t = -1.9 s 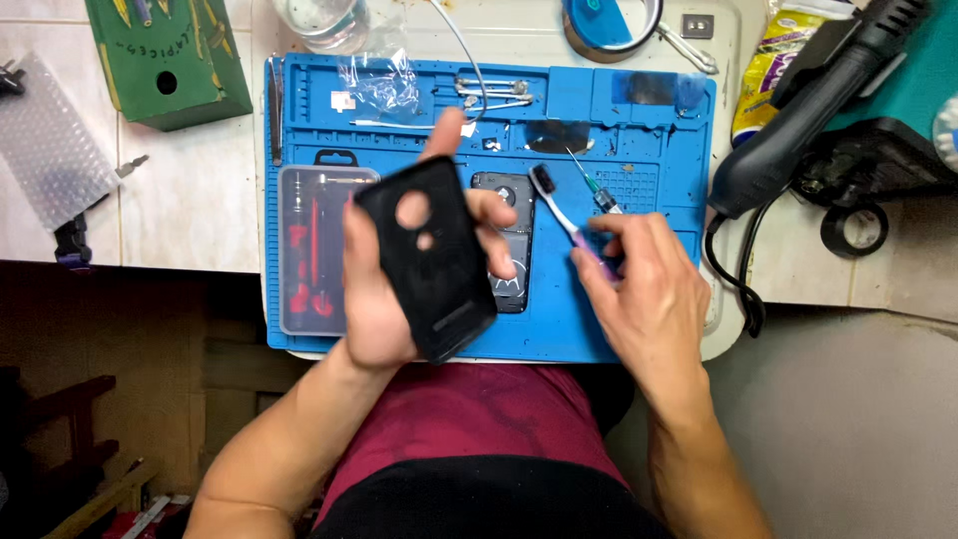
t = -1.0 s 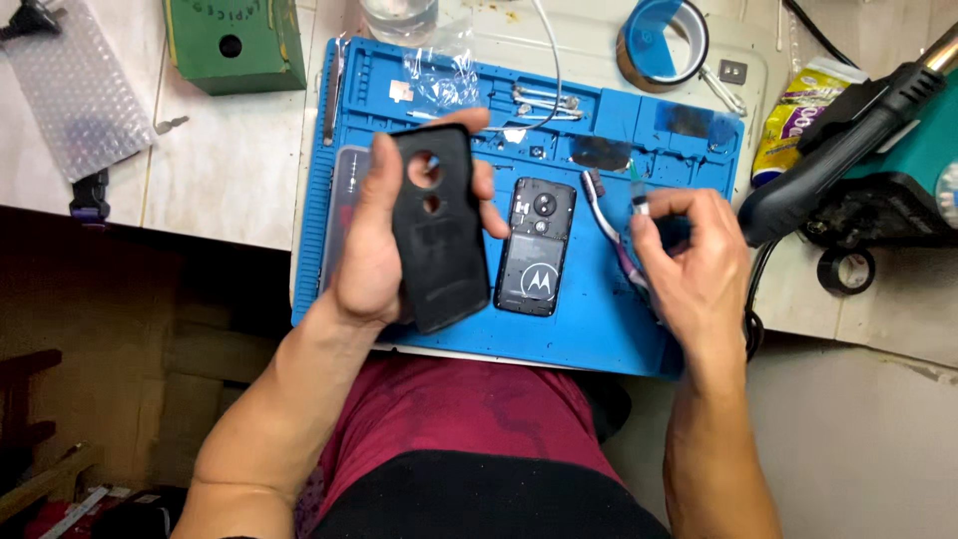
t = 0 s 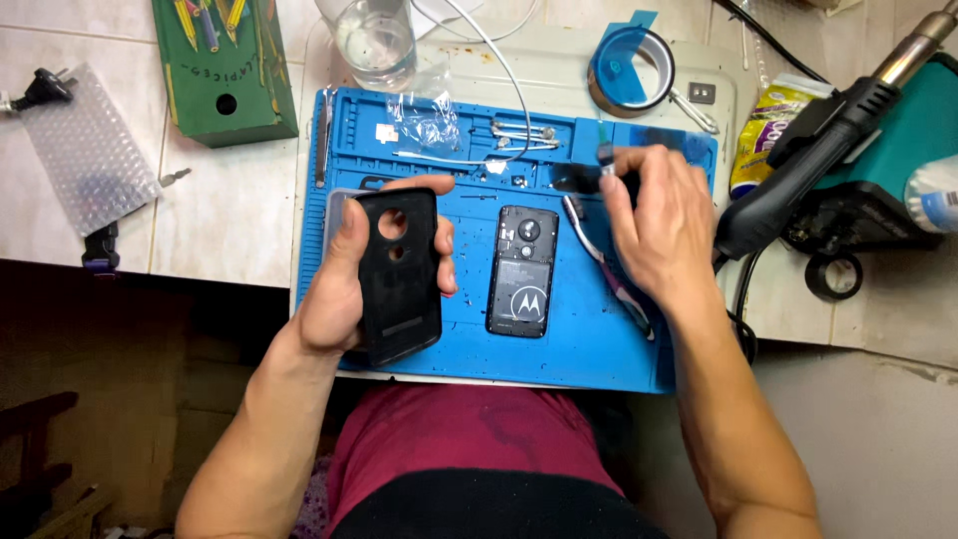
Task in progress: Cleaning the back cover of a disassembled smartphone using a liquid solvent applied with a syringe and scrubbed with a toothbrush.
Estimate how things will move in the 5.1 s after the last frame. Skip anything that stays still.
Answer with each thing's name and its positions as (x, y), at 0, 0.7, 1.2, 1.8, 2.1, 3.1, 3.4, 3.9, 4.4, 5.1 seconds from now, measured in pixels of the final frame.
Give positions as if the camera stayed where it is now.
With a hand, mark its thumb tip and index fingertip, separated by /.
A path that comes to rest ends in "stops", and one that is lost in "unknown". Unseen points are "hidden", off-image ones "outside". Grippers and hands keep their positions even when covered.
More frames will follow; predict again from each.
black phone back cover: (397, 275) (397, 270) (397, 269) (449, 250) (447, 245) (457, 254) (456, 253) (449, 245) (440, 245) (439, 242)
syringe with green needle hub: (606, 162) (557, 134) (555, 137) (654, 244) (657, 323) (573, 343) (570, 342) (605, 324) (578, 324) (598, 305)
left hand: (349, 206)/(450, 184) (348, 210)/(445, 186) (344, 203)/(451, 186) (377, 176)/(492, 146) (357, 172)/(484, 128) (354, 204)/(495, 115) (354, 202)/(498, 119) (375, 229)/(483, 117) (374, 241)/(466, 119) (373, 234)/(459, 119)
right hand: (611, 177)/(621, 174) (561, 149)/(573, 153) (560, 153)/(573, 153) (641, 237)/(657, 225) (683, 319)/(697, 308) (586, 334)/(616, 333) (580, 328)/(612, 333) (617, 314)/(656, 317) (586, 311)/(616, 316) (607, 286)/(641, 302)

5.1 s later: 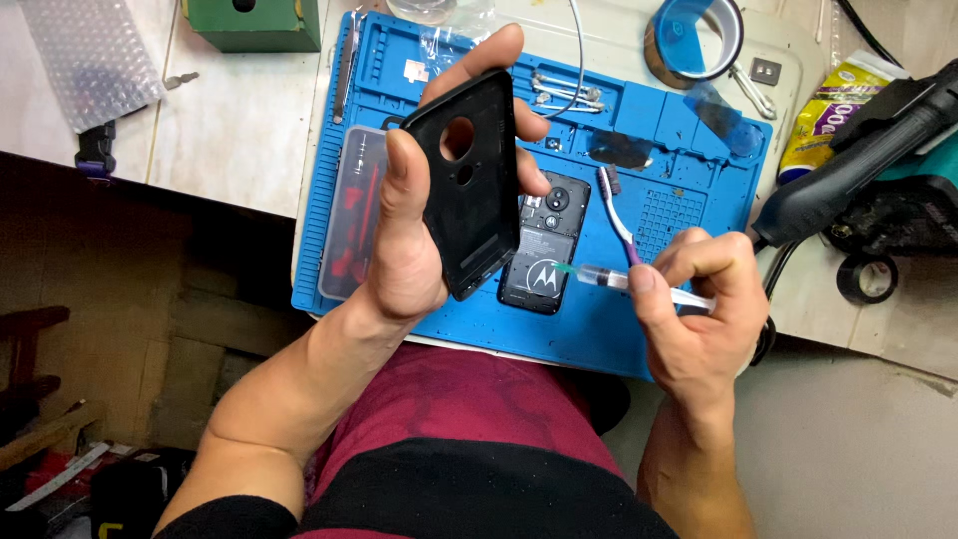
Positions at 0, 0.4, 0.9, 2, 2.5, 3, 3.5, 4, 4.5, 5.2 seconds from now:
black phone back cover: (467, 184) (471, 183) (474, 184) (496, 211) (494, 208) (519, 229) (515, 226) (515, 223) (515, 226) (525, 238)
syringe with green needle hub: (624, 283) (632, 283) (633, 287) (607, 297) (658, 299) (620, 277) (619, 285) (658, 282) (667, 292) (656, 274)
left hand: (396, 157)/(506, 45) (401, 130)/(503, 49) (404, 125)/(503, 55) (426, 101)/(555, 91) (421, 99)/(553, 84) (457, 118)/(586, 116) (453, 114)/(583, 114) (455, 113)/(581, 110) (457, 120)/(580, 113) (473, 130)/(592, 129)
right hand: (637, 265)/(671, 286) (649, 262)/(682, 288) (648, 264)/(678, 290) (623, 287)/(650, 295) (694, 281)/(708, 294) (672, 287)/(663, 274) (681, 293)/(665, 283) (739, 294)/(711, 278) (760, 300)/(715, 286) (752, 310)/(703, 269)

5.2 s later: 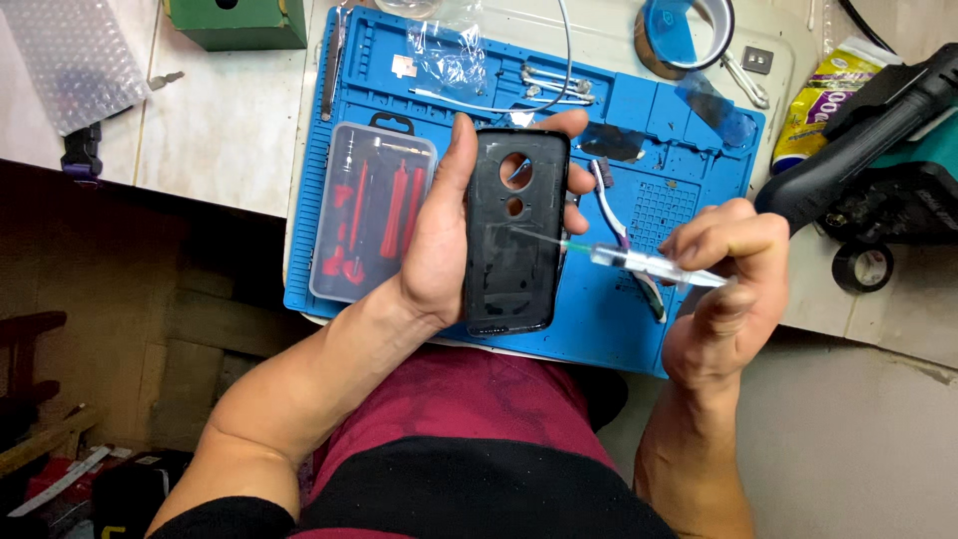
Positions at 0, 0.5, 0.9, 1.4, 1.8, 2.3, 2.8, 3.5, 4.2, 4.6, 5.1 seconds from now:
black phone back cover: (515, 231) (512, 230) (526, 244) (527, 244) (528, 245) (523, 248) (529, 251) (534, 257) (523, 273) (528, 272) (526, 263)
syringe with green needle hub: (647, 265) (650, 281) (639, 262) (625, 274) (649, 262) (679, 273) (686, 286) (692, 252) (695, 247) (706, 257) (701, 266)
left hand: (460, 122)/(580, 119) (454, 119)/(578, 118) (475, 130)/(594, 136) (475, 131)/(599, 136) (476, 134)/(600, 140) (470, 145)/(588, 144) (481, 144)/(593, 149) (493, 150)/(598, 161) (485, 163)/(591, 174) (493, 157)/(595, 170) (492, 152)/(585, 164)
right hand: (742, 298)/(694, 259) (762, 297)/(694, 272) (742, 294)/(688, 257) (725, 296)/(671, 270) (757, 291)/(698, 257) (790, 310)/(728, 276) (798, 312)/(735, 286) (801, 267)/(729, 253) (760, 270)/(721, 259) (766, 256)/(730, 272) (789, 260)/(731, 280)

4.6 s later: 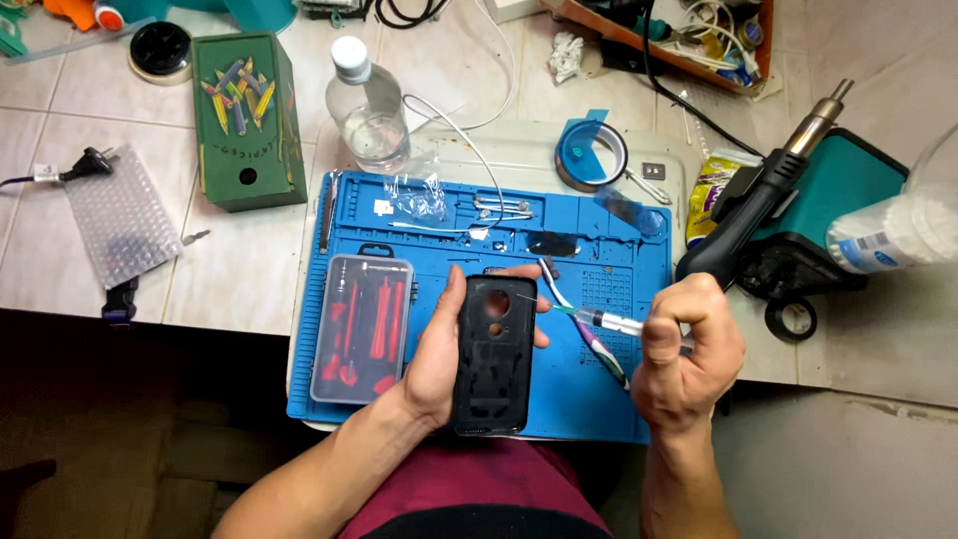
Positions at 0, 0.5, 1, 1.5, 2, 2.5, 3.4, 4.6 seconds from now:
black phone back cover: (495, 355) (494, 348) (490, 340) (491, 341) (496, 347) (499, 349) (499, 348) (484, 333)
syringe with green needle hub: (623, 325) (622, 332) (612, 343) (615, 336) (589, 332) (588, 324) (616, 312) (612, 322)
left hand: (455, 269)/(538, 268) (455, 265)/(531, 264) (447, 258)/(528, 256) (447, 256)/(531, 252) (454, 263)/(538, 259) (455, 265)/(542, 263) (456, 264)/(541, 264) (437, 259)/(509, 246)
right hand: (656, 319)/(648, 335) (674, 319)/(651, 341) (675, 336)/(644, 345) (694, 336)/(649, 335) (663, 332)/(625, 332) (664, 330)/(625, 326) (683, 325)/(654, 316) (667, 336)/(646, 328)

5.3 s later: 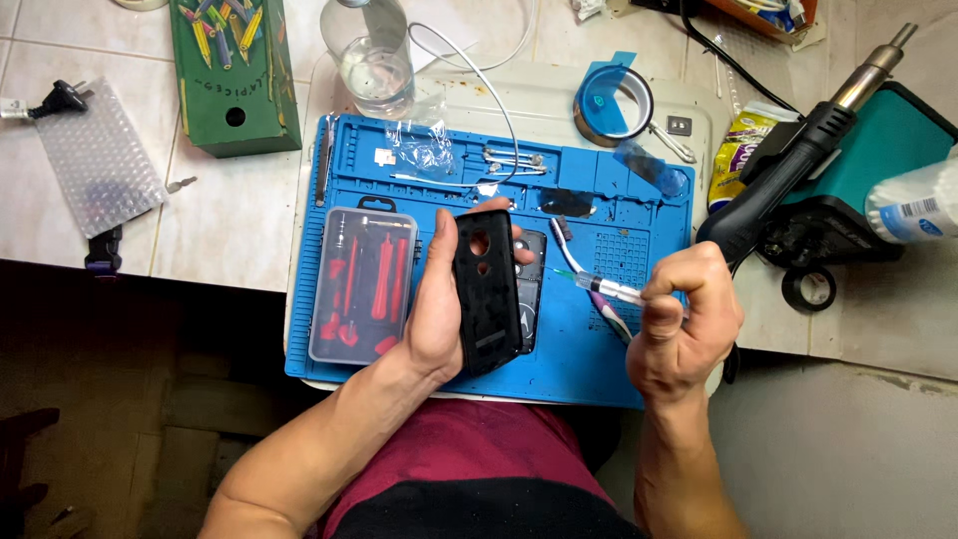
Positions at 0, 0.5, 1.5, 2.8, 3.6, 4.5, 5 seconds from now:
black phone back cover: (486, 290) (474, 281) (468, 272) (501, 332) (481, 370) (484, 399) (498, 383)
syringe with green needle hub: (617, 290) (603, 300) (600, 307) (598, 292) (629, 289) (668, 297) (685, 301)
left hand: (441, 217)/(508, 206) (418, 207)/(478, 192) (407, 203)/(463, 185) (467, 227)/(500, 203) (450, 208)/(509, 226) (514, 278)/(540, 259) (517, 399)/(529, 317)
right hand: (662, 302)/(645, 301) (649, 302)/(632, 308) (647, 304)/(625, 311) (653, 288)/(628, 293) (713, 264)/(657, 282) (763, 292)/(705, 289) (786, 300)/(724, 294)

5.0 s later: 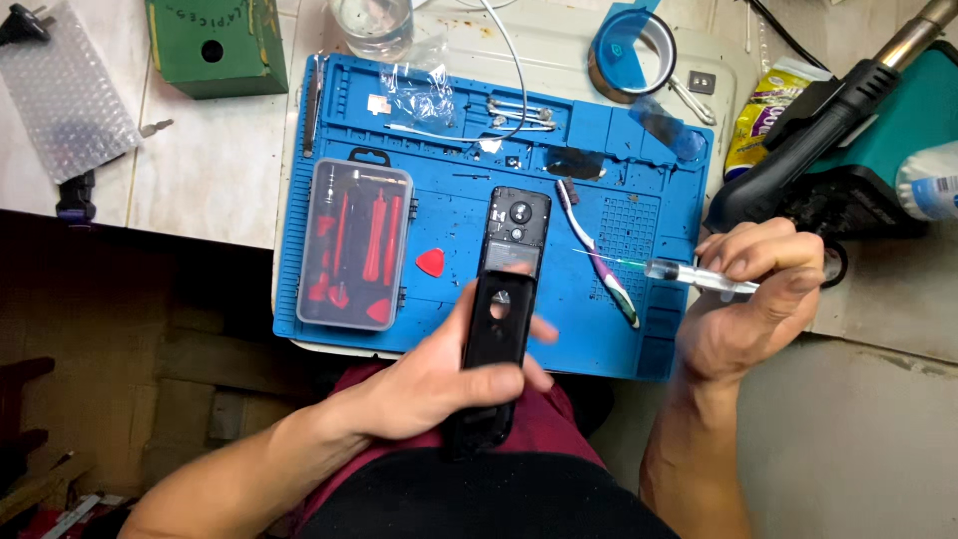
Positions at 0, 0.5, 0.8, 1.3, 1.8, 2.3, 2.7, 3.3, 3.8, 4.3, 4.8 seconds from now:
black phone back cover: (494, 356) (484, 331) (483, 326) (483, 324) (487, 325) (481, 258) (472, 212) (484, 216) (486, 215) (493, 218) (496, 222)
syringe with green needle hub: (698, 277) (648, 273) (626, 270) (628, 265) (628, 261) (654, 259) (612, 323) (574, 331) (570, 331) (578, 318) (573, 303)
left hand: (514, 375)/(529, 288) (513, 349)/(514, 288) (510, 347)/(510, 267) (504, 342)/(511, 269) (500, 338)/(516, 271) (430, 225)/(527, 221) (399, 201)/(519, 189) (418, 185)/(533, 159) (421, 186)/(536, 160) (426, 187)/(543, 164) (430, 189)/(549, 168)
right hand: (810, 280)/(739, 271) (735, 266)/(679, 267) (702, 250)/(656, 264) (706, 253)/(660, 257) (701, 249)/(657, 257) (746, 279)/(704, 255) (626, 318)/(666, 323) (596, 351)/(608, 342) (594, 347)/(608, 340) (614, 338)/(618, 331) (602, 319)/(608, 312)

